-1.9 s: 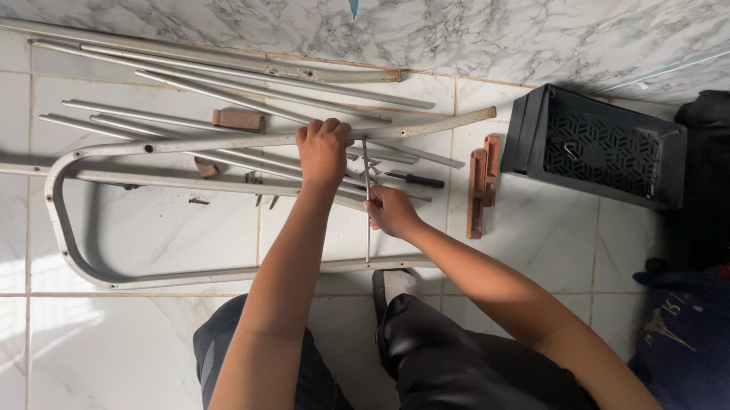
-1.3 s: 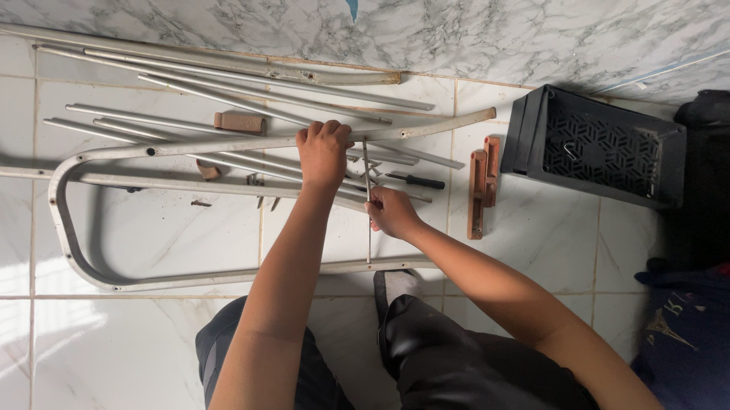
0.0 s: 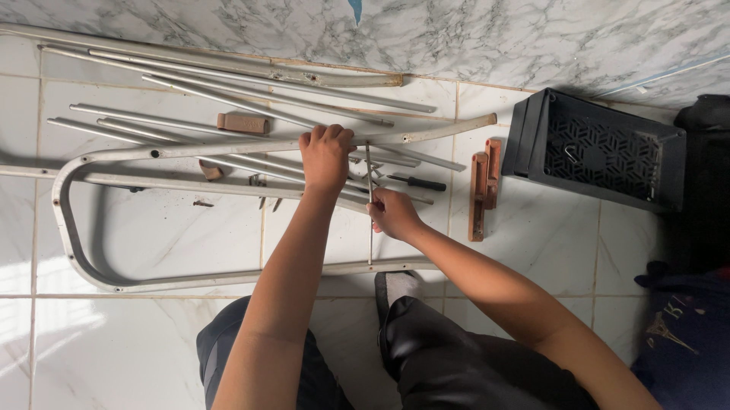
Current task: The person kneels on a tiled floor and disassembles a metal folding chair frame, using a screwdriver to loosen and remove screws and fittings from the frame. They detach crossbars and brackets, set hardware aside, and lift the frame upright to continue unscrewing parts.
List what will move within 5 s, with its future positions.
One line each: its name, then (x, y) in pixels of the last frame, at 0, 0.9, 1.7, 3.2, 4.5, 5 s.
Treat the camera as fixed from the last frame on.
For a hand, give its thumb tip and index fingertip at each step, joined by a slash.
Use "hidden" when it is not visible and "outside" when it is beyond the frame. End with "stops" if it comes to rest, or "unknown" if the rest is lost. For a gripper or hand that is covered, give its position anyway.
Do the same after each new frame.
U-shaped metal tube frame: (260, 146) (263, 145) (266, 146) (266, 142) (260, 135) (257, 125)
short metal crossbar: (371, 204) (369, 203) (369, 205) (366, 201) (363, 191) (364, 176)
left hand: (353, 146)/(350, 136) (351, 147)/(350, 139) (350, 150)/(350, 139) (356, 265)/(351, 258) (354, 259)/(349, 249) (360, 244)/(354, 237)
right hand: (368, 205)/(375, 211) (367, 202)/(373, 209) (367, 200)/(372, 207) (364, 195)/(371, 201) (379, 182)/(387, 183) (367, 217)/(378, 218)

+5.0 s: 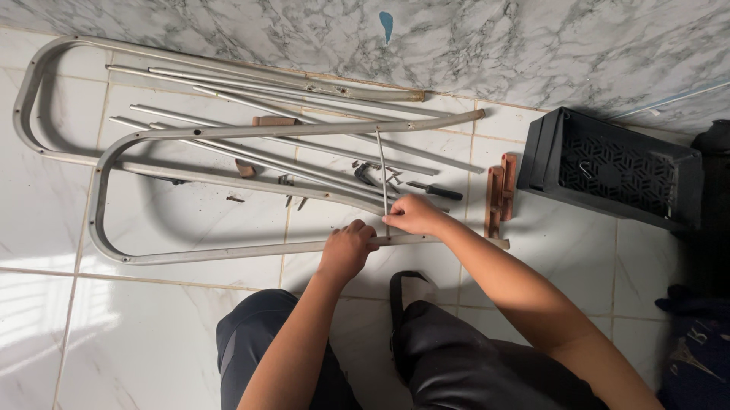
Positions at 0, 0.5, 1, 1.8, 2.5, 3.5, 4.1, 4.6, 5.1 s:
U-shaped metal tube frame: (287, 130) (288, 128) (292, 128) (286, 130) (292, 134) (286, 132) (287, 130) (285, 129) (288, 146)
short metal crossbar: (383, 182) (383, 182) (387, 186) (385, 186) (388, 189) (384, 186) (385, 187) (387, 187) (389, 207)
small screw: hidden hidden hidden hidden hidden hidden (413, 161) (405, 143) (401, 154)
left hand: (377, 246)/(371, 239) (377, 244)/(371, 237) (375, 249)/(371, 240) (383, 246)/(369, 238) (378, 245)/(366, 234) (386, 232)/(375, 229) (388, 153)/(378, 153) (389, 149)/(386, 144) (395, 171)/(395, 165)
right hand: (384, 221)/(395, 223) (387, 230)/(395, 230) (388, 214)/(400, 221) (396, 173)/(395, 170) (355, 169)/(359, 169) (395, 154)/(398, 153) (416, 163)/(412, 160) (407, 147)/(406, 142) (408, 155)/(406, 151)

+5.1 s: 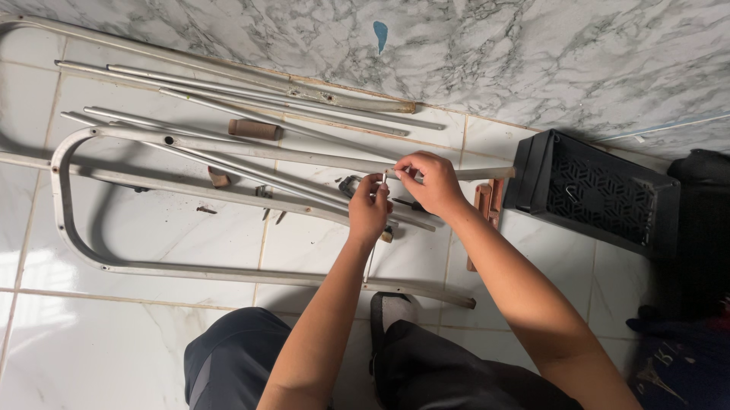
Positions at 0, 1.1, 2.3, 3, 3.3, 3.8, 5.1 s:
right hand: (399, 173)/(398, 168) (402, 166)/(408, 163) (399, 153)/(405, 148) (397, 155)/(403, 151) (402, 157)/(406, 155) (394, 178)/(396, 176) (394, 183)/(396, 180)

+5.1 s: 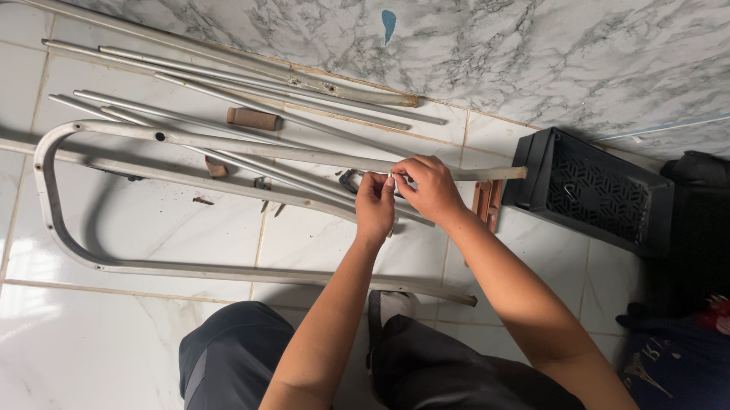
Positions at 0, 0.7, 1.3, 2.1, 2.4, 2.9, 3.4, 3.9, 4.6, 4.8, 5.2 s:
black-handled screwdriver: hidden hidden hidden (422, 204) (445, 181) (419, 162) (412, 163) (411, 166) (408, 165) (407, 165) (394, 165)
left hand: (392, 179)/(391, 184) (393, 178)/(391, 182) (392, 178)/(390, 181) (385, 177)/(388, 176) (385, 177)/(386, 174) (385, 176)/(384, 171) stops
right hand: (395, 177)/(398, 173) (395, 175)/(398, 174) (396, 174)/(397, 169) (430, 213)/(434, 201) (440, 192)/(445, 182) (417, 167)/(421, 158) (409, 170)/(413, 157) (407, 172)/(409, 159) (399, 168)/(419, 165) (406, 170)/(420, 165) (399, 174)/(409, 168)

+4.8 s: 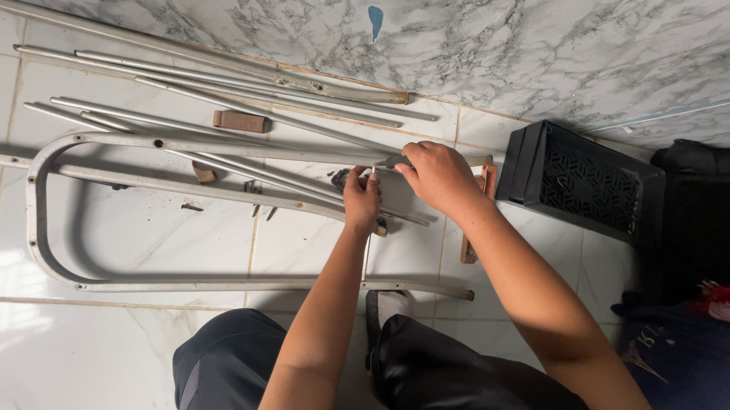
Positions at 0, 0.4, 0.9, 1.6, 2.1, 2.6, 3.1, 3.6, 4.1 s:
black-handled screwdriver: (397, 163) (385, 163) stops
right hand: (396, 168)/(410, 161) (389, 171)/(400, 165) (402, 161)/(394, 153) (395, 165)/(394, 157) (394, 170)/(399, 152) (381, 172)/(405, 166) (382, 167)/(409, 164) (381, 169)/(402, 161) (382, 171)/(398, 161)

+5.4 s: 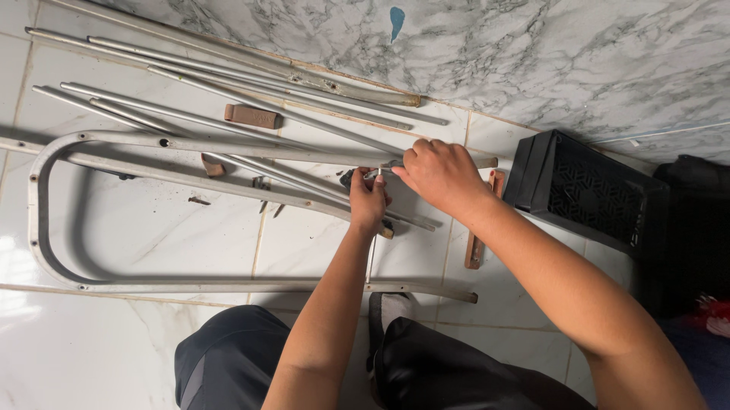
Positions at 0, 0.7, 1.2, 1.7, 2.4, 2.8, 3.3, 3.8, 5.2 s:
right hand: (398, 173)/(420, 167) (398, 176)/(413, 170) (410, 177)/(407, 172) (400, 171)/(407, 168) (395, 173)/(410, 175) (410, 177)/(407, 175) (400, 179)/(407, 171) (402, 172)/(411, 175) (410, 181)/(405, 171)

